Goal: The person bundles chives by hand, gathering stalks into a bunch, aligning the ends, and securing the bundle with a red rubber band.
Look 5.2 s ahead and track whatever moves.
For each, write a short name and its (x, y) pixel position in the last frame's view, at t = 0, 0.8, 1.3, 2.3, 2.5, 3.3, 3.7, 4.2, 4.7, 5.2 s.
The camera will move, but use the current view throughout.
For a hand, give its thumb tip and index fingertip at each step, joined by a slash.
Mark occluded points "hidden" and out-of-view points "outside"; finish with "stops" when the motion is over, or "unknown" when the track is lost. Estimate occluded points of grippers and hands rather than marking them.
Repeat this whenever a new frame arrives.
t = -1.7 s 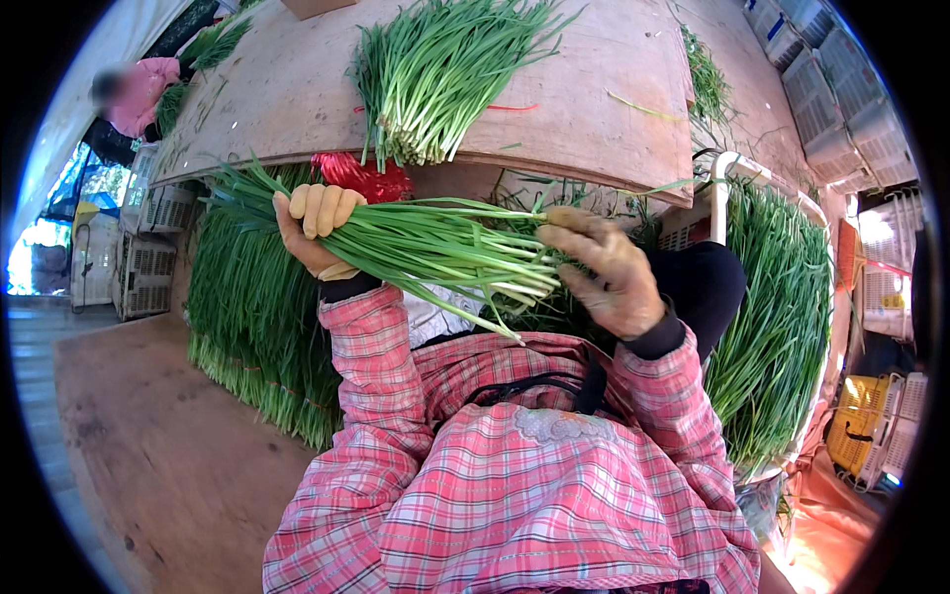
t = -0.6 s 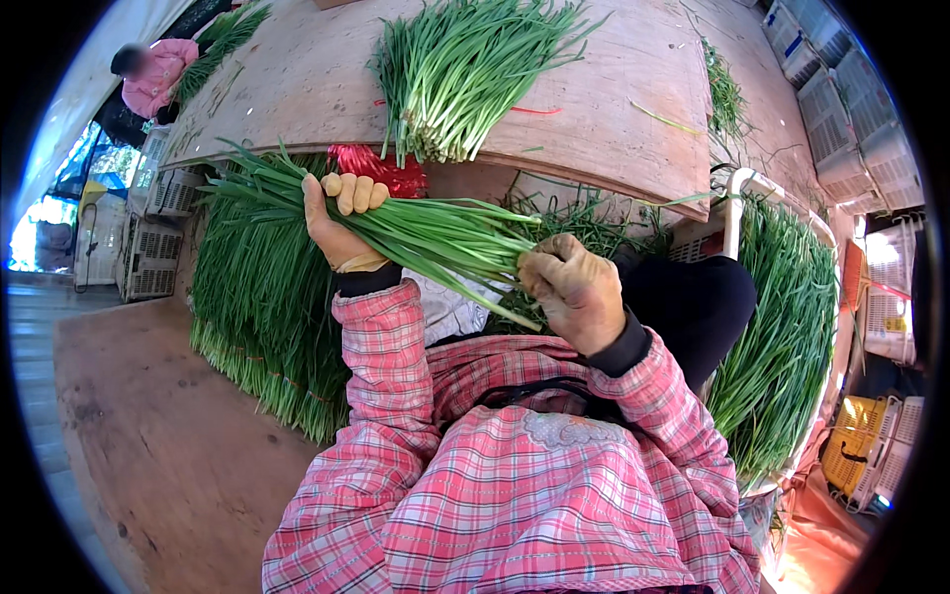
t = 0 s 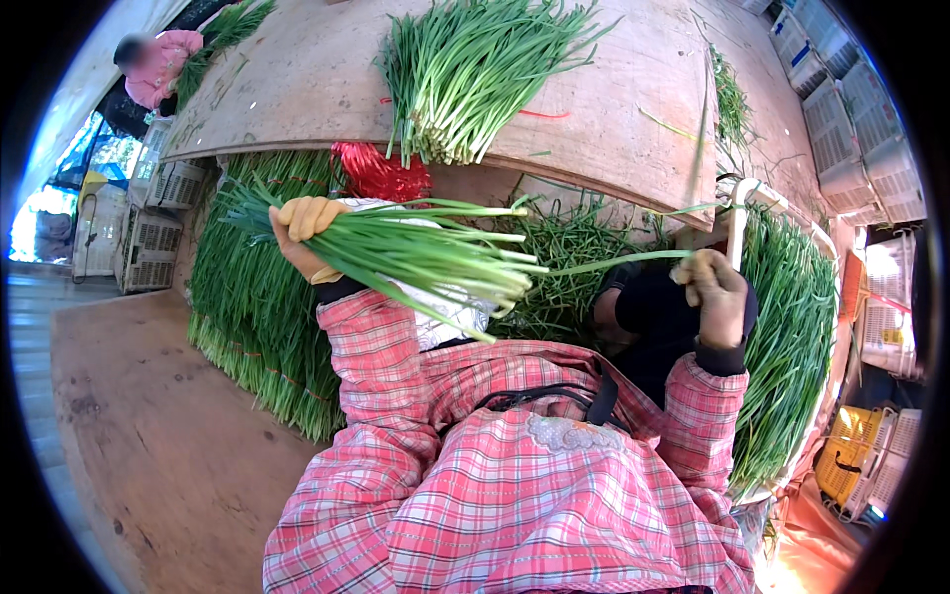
small bunch of green chives: (389, 248) (411, 233) (427, 211) (425, 226) (421, 225) (419, 229) (409, 235) (410, 261) (440, 243) (419, 253)
left hand: (274, 205)/(288, 230) (301, 201)/(301, 225) (325, 195)/(335, 205) (316, 185)/(331, 198) (316, 179)/(336, 198) (308, 176)/(330, 195) (294, 182)/(314, 214) (284, 196)/(301, 233) (321, 182)/(335, 216) (303, 193)/(315, 224)
right hand: (694, 262)/(686, 264) (583, 303)/(596, 243) (562, 277)/(546, 283) (565, 240)/(570, 239) (618, 251)/(620, 251) (680, 248)/(688, 244) (531, 314)/(540, 285) (538, 295)/(528, 274) (611, 262)/(593, 259) (621, 272)/(621, 254)

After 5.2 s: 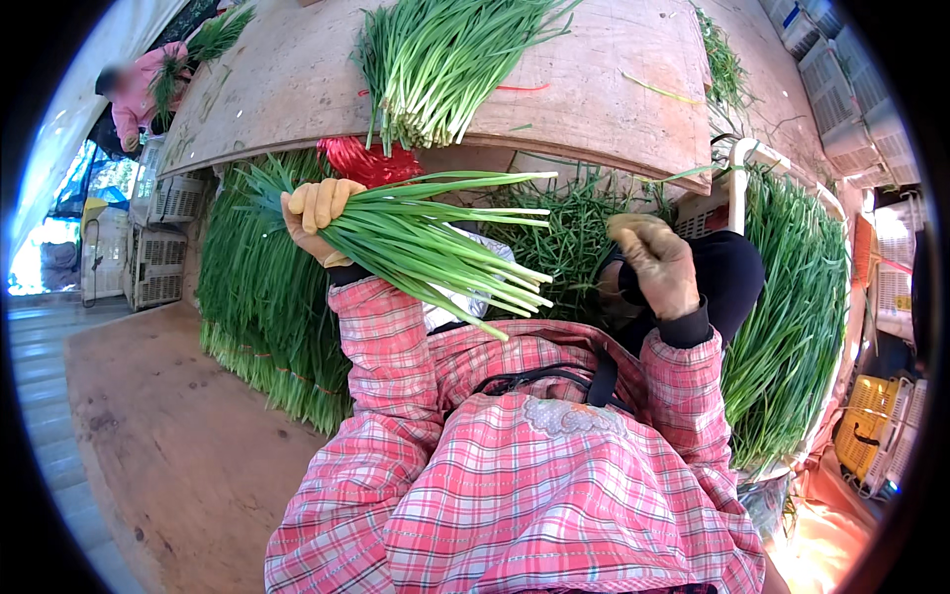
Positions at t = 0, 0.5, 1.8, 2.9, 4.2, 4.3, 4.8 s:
small bunch of green chives: (404, 241) (394, 231) (571, 183) (601, 169) hidden hidden hidden
large bunch of green chives: (445, 65) (445, 65) (445, 65) (445, 65) (450, 48) stops
red rubber band: (520, 88) (520, 88) (520, 88) (520, 88) (520, 88) (520, 88) (497, 77)
left hand: (284, 194)/(298, 222) (287, 173)/(307, 210) (554, 277)/(565, 265) (528, 261)/(531, 218) (462, 115)/(399, 79) (464, 116)/(394, 79) (461, 115)/(388, 75)
right hand: (614, 243)/(614, 225) (608, 277)/(616, 241) (569, 232)/(558, 217) (532, 275)/(534, 231) (458, 71)/(464, 89) (469, 78)/(474, 87) (536, 98)/(540, 91)

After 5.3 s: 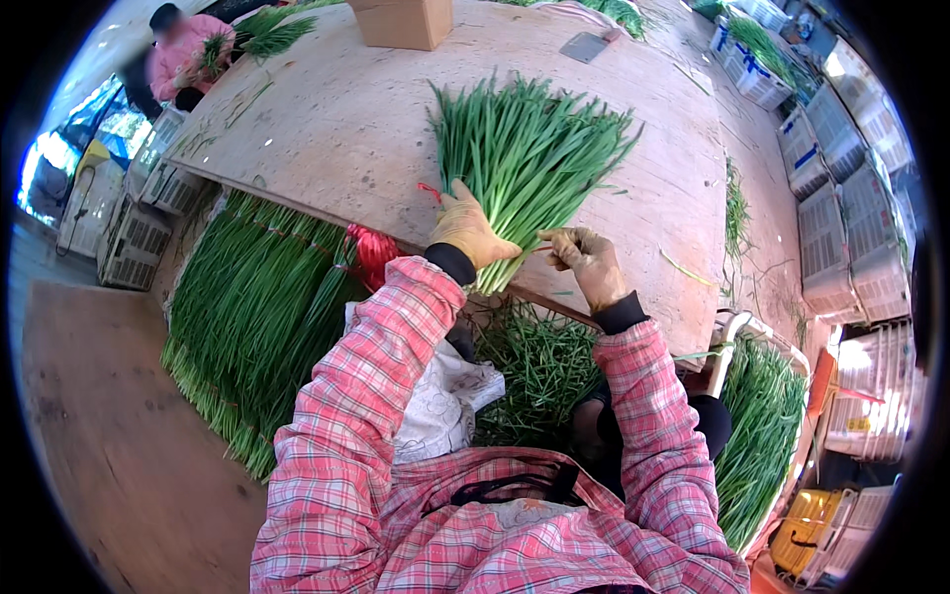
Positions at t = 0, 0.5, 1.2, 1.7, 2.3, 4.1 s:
large bunch of green chives: (517, 171) (514, 166) (523, 146) (519, 170) (522, 174) (504, 174)
red rubber band: (537, 248) (412, 192) (416, 186) (531, 276) (558, 259) (425, 193)
left hand: (512, 250)/(451, 182) (514, 250)/(462, 198) (527, 251)/(471, 195) (521, 251)/(468, 198) (512, 252)/(452, 184) (431, 187)/(435, 187)
right hand: (552, 244)/(553, 250) (508, 230)/(495, 204) (482, 165)/(489, 159) (590, 315)/(593, 296) (558, 255)/(557, 259) (510, 232)/(488, 209)

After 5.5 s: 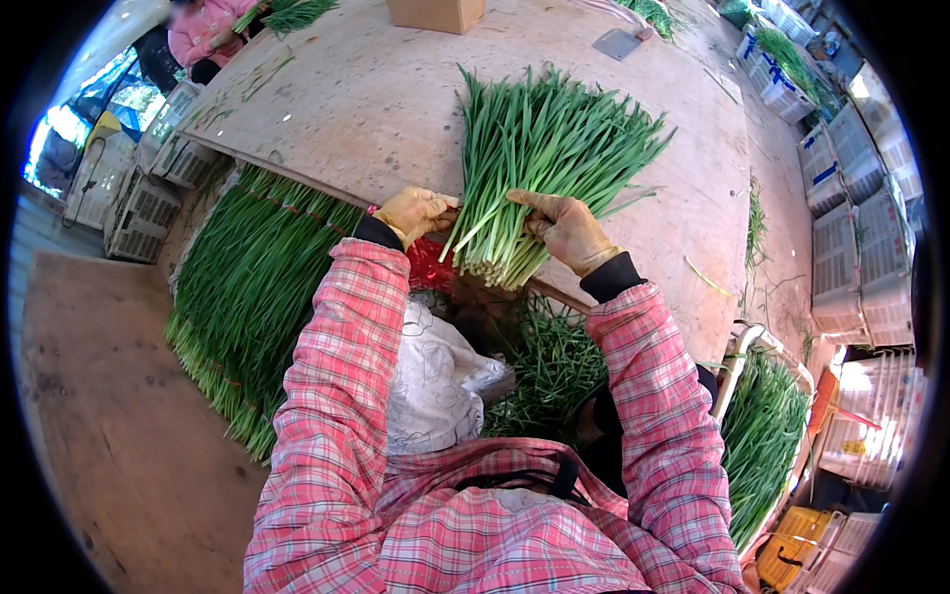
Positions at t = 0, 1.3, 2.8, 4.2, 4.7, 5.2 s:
large bunch of green chives: (534, 168) (555, 159) (569, 171) (563, 173) (569, 177) (559, 178)
red rubber band: (457, 208) (530, 209) (558, 253) (504, 183) (500, 195) (489, 188)
left hand: (445, 202)/(456, 205) (523, 252)/(492, 192) (512, 229)/(487, 182) (483, 217)/(492, 205) (492, 202)/(496, 198) (492, 189)/(487, 184)
right hand: (535, 228)/(511, 199) (549, 199)/(546, 186) (588, 278)/(592, 273) (510, 190)/(511, 196) (503, 205)/(502, 212) (493, 196)/(497, 206)

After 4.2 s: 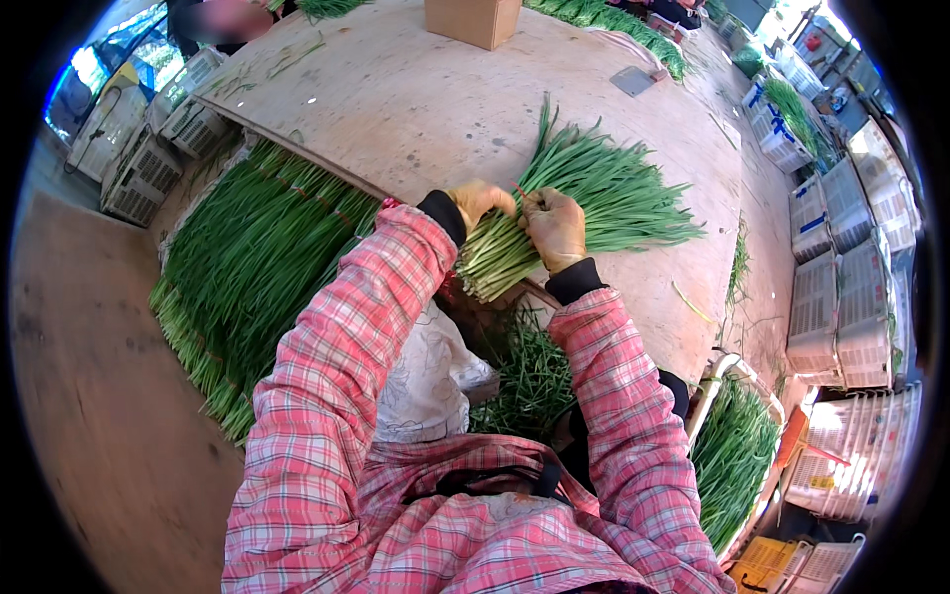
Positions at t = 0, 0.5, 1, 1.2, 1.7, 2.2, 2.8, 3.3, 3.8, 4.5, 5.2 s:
left hand: (496, 223)/(506, 213) (507, 210)/(511, 207) (506, 199)/(503, 194) (507, 201)/(502, 194) (508, 202)/(502, 195) (505, 204)/(513, 192) (509, 199)/(515, 200) (504, 197)/(508, 196) (508, 207)/(507, 192) stops
right hand: (526, 202)/(525, 207) (521, 214)/(518, 220) (509, 205)/(512, 214) (512, 208)/(516, 217) (512, 212)/(516, 221) (514, 211)/(518, 218) (515, 207)/(519, 213) (508, 207)/(524, 185) (516, 215)/(516, 218) stops

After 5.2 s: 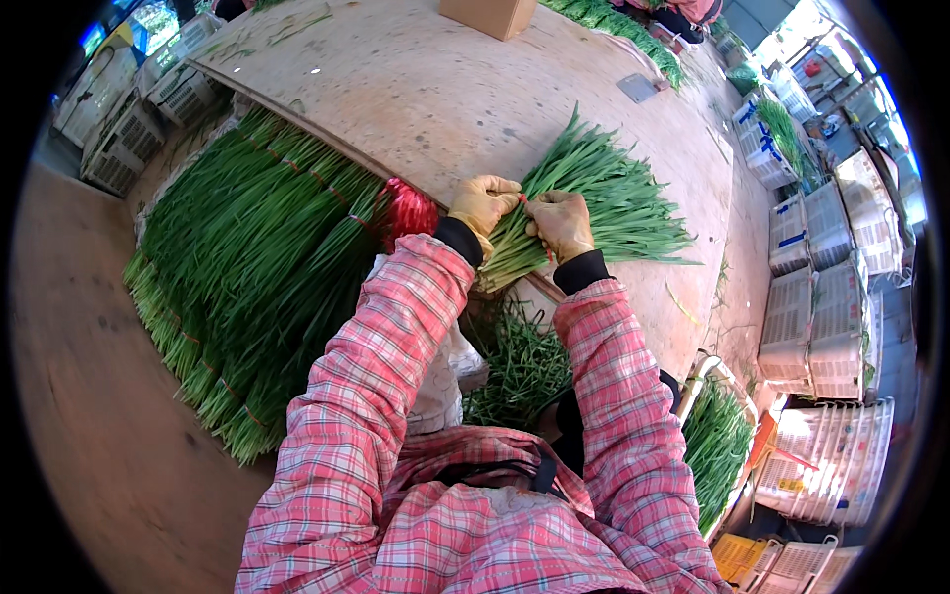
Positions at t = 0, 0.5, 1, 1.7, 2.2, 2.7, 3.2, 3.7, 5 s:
large bunch of green chives: (582, 199) (581, 198) (579, 197) (577, 199) (575, 196) (575, 197) (575, 196) (584, 198) (606, 238)
red rubber band: (522, 199) (525, 199) (521, 198) (524, 199) (524, 199) (523, 201) (523, 203) hidden (554, 261)
left hand: (519, 195)/(519, 189) (521, 201)/(521, 189) (520, 199)/(517, 188) (519, 199)/(516, 188) (520, 203)/(518, 187) (515, 197)/(521, 189) (517, 196)/(520, 194) (529, 196)/(529, 190) (554, 281)/(549, 230)
right hand: (529, 205)/(529, 213) (529, 204)/(530, 212) (525, 203)/(528, 210) (527, 204)/(529, 214) (528, 205)/(529, 212) (527, 203)/(532, 212) (529, 206)/(533, 205) (528, 215)/(519, 201) (576, 291)/(568, 286)

